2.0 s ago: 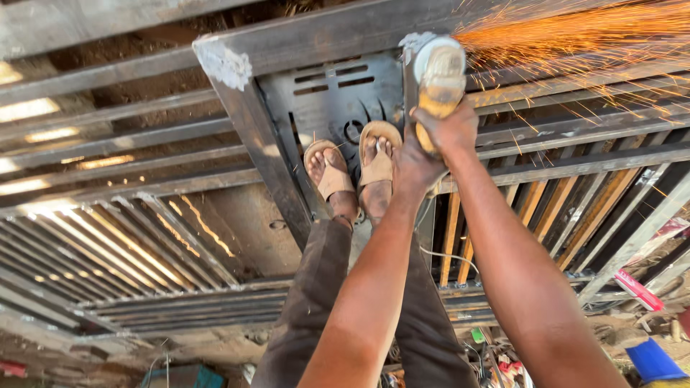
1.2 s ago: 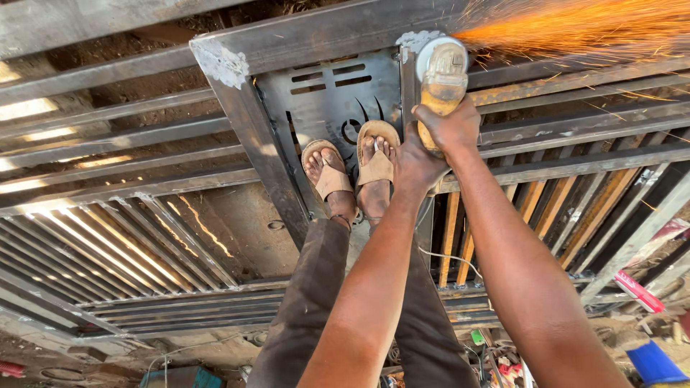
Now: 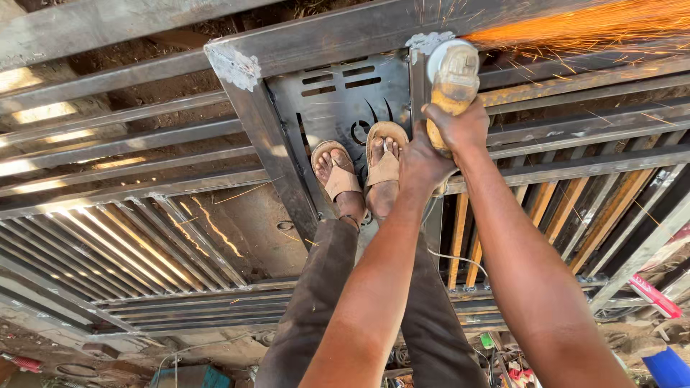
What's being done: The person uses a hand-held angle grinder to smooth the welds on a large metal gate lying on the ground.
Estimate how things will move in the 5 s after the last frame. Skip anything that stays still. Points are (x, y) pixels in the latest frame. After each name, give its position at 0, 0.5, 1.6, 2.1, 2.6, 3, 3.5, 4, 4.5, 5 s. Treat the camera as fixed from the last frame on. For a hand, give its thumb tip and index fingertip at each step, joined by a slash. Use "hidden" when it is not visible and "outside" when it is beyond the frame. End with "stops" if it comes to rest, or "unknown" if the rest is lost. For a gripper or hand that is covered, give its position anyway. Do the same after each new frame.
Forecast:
yellow angle grinder: (453, 97) (457, 136) (474, 244) (589, 273) outside outside outside outside outside outside
left hand: (465, 158)/(425, 124) (463, 192)/(428, 164) (462, 299)/(442, 258) (579, 333)/(567, 285) outside outside outside outside outside outside
right hand: (427, 108)/(446, 96) (432, 142)/(449, 132) (449, 245)/(474, 236) (559, 275)/(563, 265) outside outside outside outside outside outside

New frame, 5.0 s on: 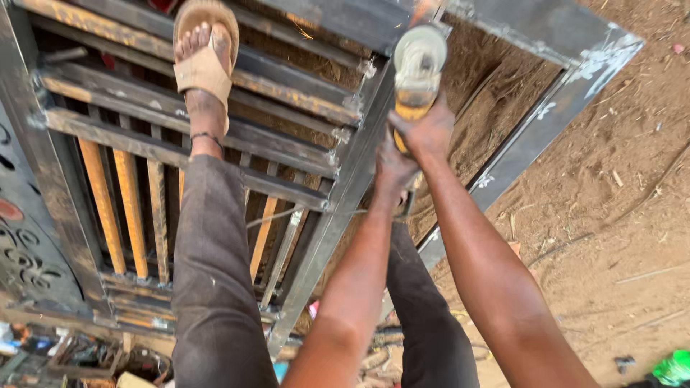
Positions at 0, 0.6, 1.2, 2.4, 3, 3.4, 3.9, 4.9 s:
yellow angle grinder: (415, 92) (406, 100) (404, 107) (412, 102) (419, 97) (415, 95) (424, 101) (426, 99)
left hand: (437, 153)/(400, 118) (425, 161)/(385, 125) unknown
right hand: (392, 113)/(426, 91) (382, 123)/(415, 104) (386, 131)/(414, 110) (390, 122)/(419, 103) (398, 120)/(423, 103) (393, 117)/(420, 97) (401, 126)/(424, 108) (402, 119)/(431, 101)

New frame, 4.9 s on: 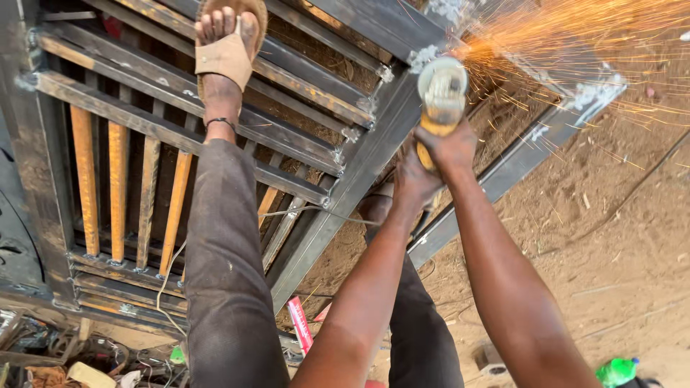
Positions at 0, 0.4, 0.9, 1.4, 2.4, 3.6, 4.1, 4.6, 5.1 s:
yellow angle grinder: (442, 112) (453, 95) (437, 107) (449, 101) (447, 99) (441, 100) (464, 100) (456, 106) (443, 108)
left hand: (455, 173)/(414, 134) (464, 160)/(425, 119) (456, 170)/(422, 131) (462, 166)/(429, 126) (477, 158)/(440, 129) (466, 159)/(432, 126) (472, 159)/(442, 121) (470, 165)/(434, 128) (459, 173)/(418, 136)
right hand: (418, 129)/(445, 114) (429, 113)/(458, 101) (416, 126)/(450, 106) (425, 121)/(456, 105) (429, 126)/(463, 99) (423, 121)/(460, 98) (434, 114)/(469, 99) (435, 123)/(464, 106) (419, 131)/(441, 117)

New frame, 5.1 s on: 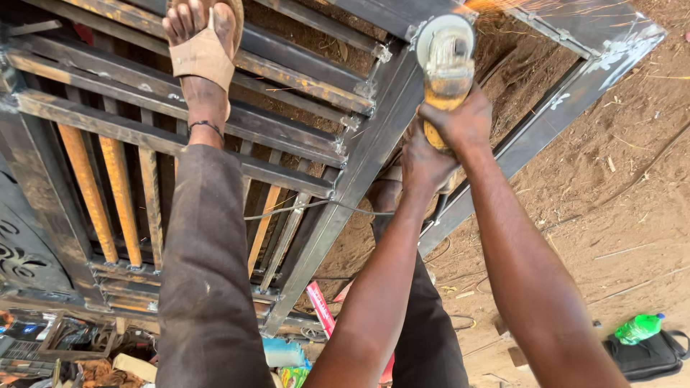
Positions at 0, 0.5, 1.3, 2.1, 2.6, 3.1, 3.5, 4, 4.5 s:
yellow angle grinder: (447, 82) (454, 96) (447, 90) (444, 79) (416, 94) (436, 51) (447, 68) (443, 70) (432, 69)
left hand: (469, 154)/(422, 115) (474, 163)/(431, 121) (473, 156)/(431, 117) (462, 151)/(428, 115) (422, 149)/(411, 120) (425, 111)/(419, 85) (430, 127)/(421, 89) (420, 135)/(417, 94) (420, 142)/(418, 95)
right hand: (423, 111)/(447, 91) (428, 117)/(456, 96) (424, 116)/(452, 94) (419, 105)/(451, 86) (394, 107)/(427, 106) (409, 69)/(445, 68) (416, 77)/(450, 83) (409, 77)/(441, 85) (397, 80)/(443, 89)

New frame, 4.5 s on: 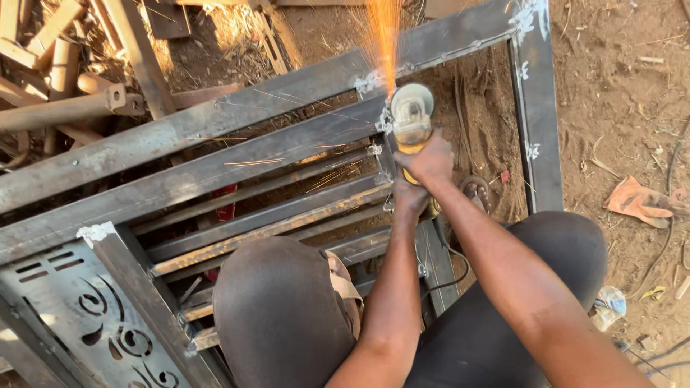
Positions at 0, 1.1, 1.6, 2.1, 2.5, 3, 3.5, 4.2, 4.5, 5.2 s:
yellow angle grinder: (412, 131) (426, 131) (426, 129) (427, 127) (427, 131) (426, 130) (428, 124) (423, 121) (427, 126) (424, 136)
left hand: (447, 178)/(419, 153) (451, 176)/(424, 159) (452, 177)/(425, 160) (444, 173)/(424, 156) (451, 181)/(434, 164) (452, 174)/(422, 159) (449, 170)/(426, 160) (447, 172)/(413, 160) (451, 174)/(419, 166) (455, 176)/(431, 165)
right hand: (396, 156)/(431, 136) (408, 148)/(432, 141) (409, 148)/(435, 137) (406, 143)/(426, 135) (407, 145)/(430, 138) (408, 145)/(433, 136) (409, 137)/(421, 126) (405, 135)/(414, 127) (412, 144)/(424, 136) (409, 155)/(429, 144)

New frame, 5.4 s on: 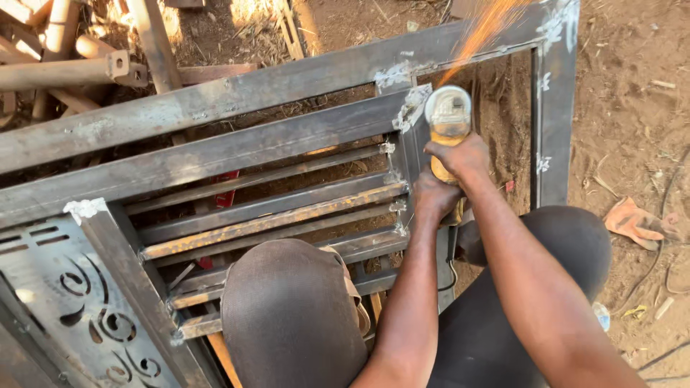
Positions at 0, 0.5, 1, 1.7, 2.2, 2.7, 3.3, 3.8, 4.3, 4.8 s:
left hand: (467, 184)/(438, 171) (472, 184)/(451, 175) (466, 185)/(439, 175) (466, 179)/(447, 173) (469, 179)/(447, 172) (475, 189)/(441, 173) (492, 175)/(446, 168) (500, 166)/(455, 162) (506, 159)/(461, 159) (514, 157)/(466, 159)
right hand: (428, 148)/(445, 141) (421, 154)/(447, 140) (426, 153)/(448, 150) (423, 145)/(449, 141) (427, 148)/(459, 147) (427, 161)/(450, 150) (432, 164)/(448, 139) (437, 162)/(443, 142) (441, 152)/(451, 135) (449, 155)/(460, 140)

